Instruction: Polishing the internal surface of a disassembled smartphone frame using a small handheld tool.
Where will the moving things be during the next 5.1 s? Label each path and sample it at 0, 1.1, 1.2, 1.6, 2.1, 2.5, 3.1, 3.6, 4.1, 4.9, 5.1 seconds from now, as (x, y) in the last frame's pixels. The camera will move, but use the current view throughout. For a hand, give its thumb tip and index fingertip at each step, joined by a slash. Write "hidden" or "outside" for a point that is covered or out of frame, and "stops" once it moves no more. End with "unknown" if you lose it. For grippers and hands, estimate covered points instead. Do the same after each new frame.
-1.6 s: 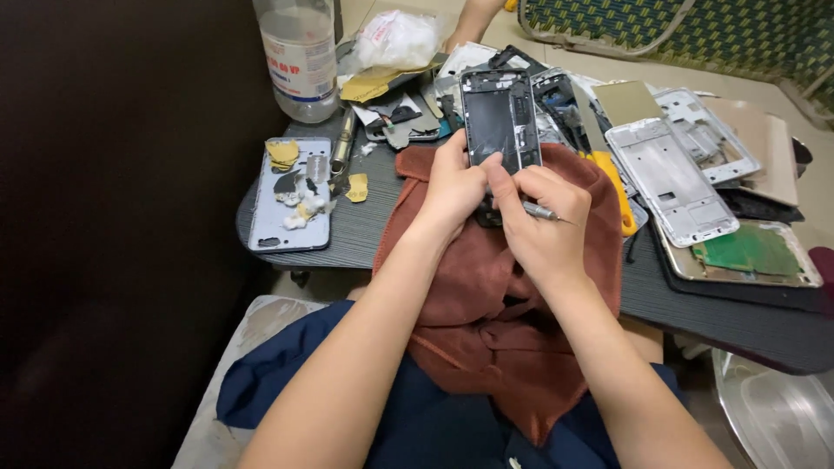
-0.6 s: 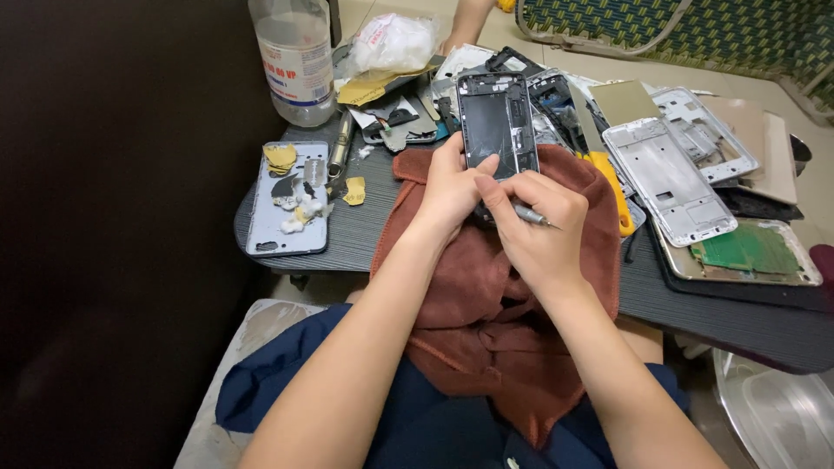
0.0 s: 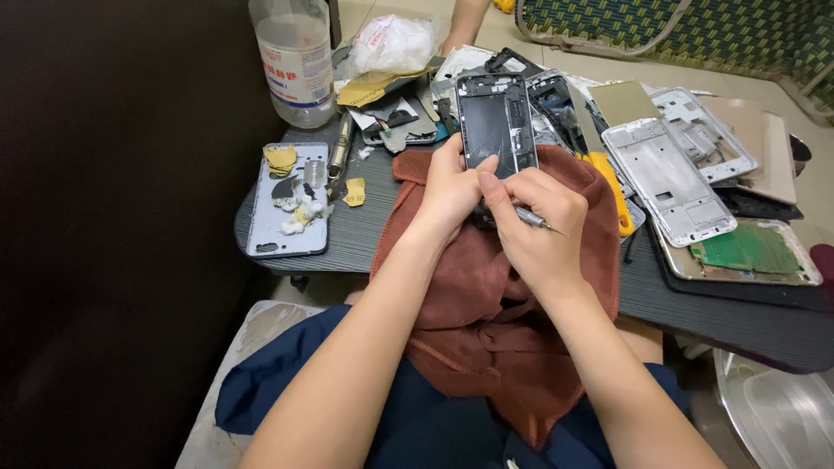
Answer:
small silver precision screwdriver: (525, 216) (528, 221) (526, 218) (528, 215) (529, 216) (532, 219) (528, 212) (527, 215) (550, 207) stops
right hand: (483, 169)/(493, 213) (483, 173)/(489, 225) (481, 174)/(491, 221) (486, 165)/(493, 217) (485, 168)/(493, 217) (489, 170)/(493, 223) (486, 169)/(491, 210) (482, 174)/(492, 218) (529, 155)/(517, 215) (521, 161)/(510, 205) (524, 161)/(510, 204)

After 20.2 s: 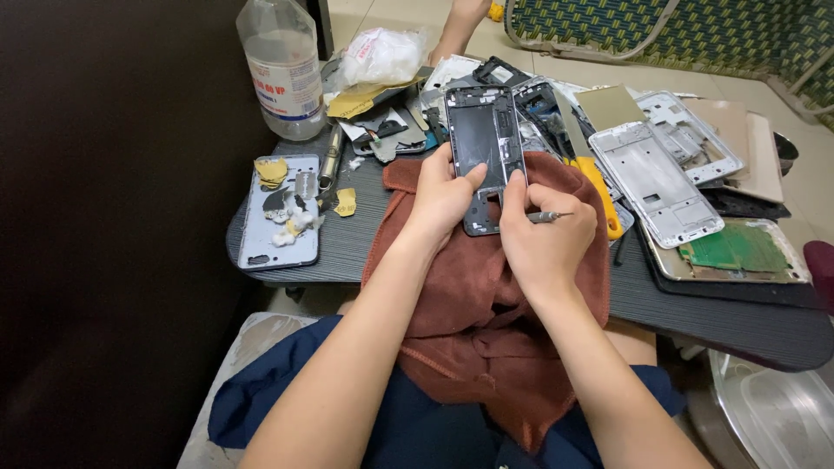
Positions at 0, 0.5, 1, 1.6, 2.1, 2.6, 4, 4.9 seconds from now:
small silver precision screwdriver: (538, 216) (539, 216) (536, 217) (526, 221) (528, 221) (536, 216) (522, 224) (531, 220)
right hand: (519, 178)/(510, 222) (520, 174)/(510, 223) (516, 175)/(507, 222) (498, 183)/(494, 224) (502, 179)/(499, 223) (519, 177)/(510, 223) (487, 183)/(489, 226) (509, 178)/(503, 223)

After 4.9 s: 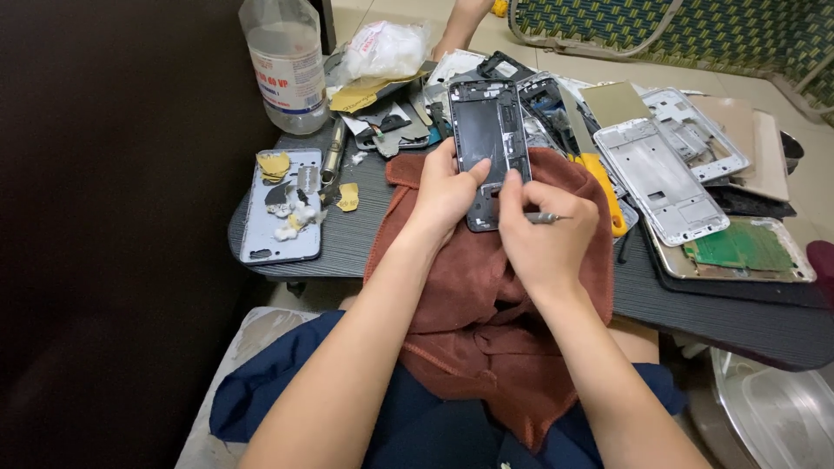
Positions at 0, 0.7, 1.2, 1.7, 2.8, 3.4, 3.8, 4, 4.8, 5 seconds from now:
small silver precision screwdriver: (536, 218) (523, 222) (534, 219) (520, 227) (530, 221) (527, 223) (524, 226) (535, 217) (540, 179) (545, 174)
right hand: (514, 174)/(507, 220) (492, 181)/(495, 226) (519, 179)/(516, 227) (486, 183)/(491, 234) (504, 182)/(504, 222) (501, 183)/(497, 229) (491, 184)/(491, 225) (519, 176)/(509, 224) (511, 167)/(511, 162) (514, 163)/(514, 168)

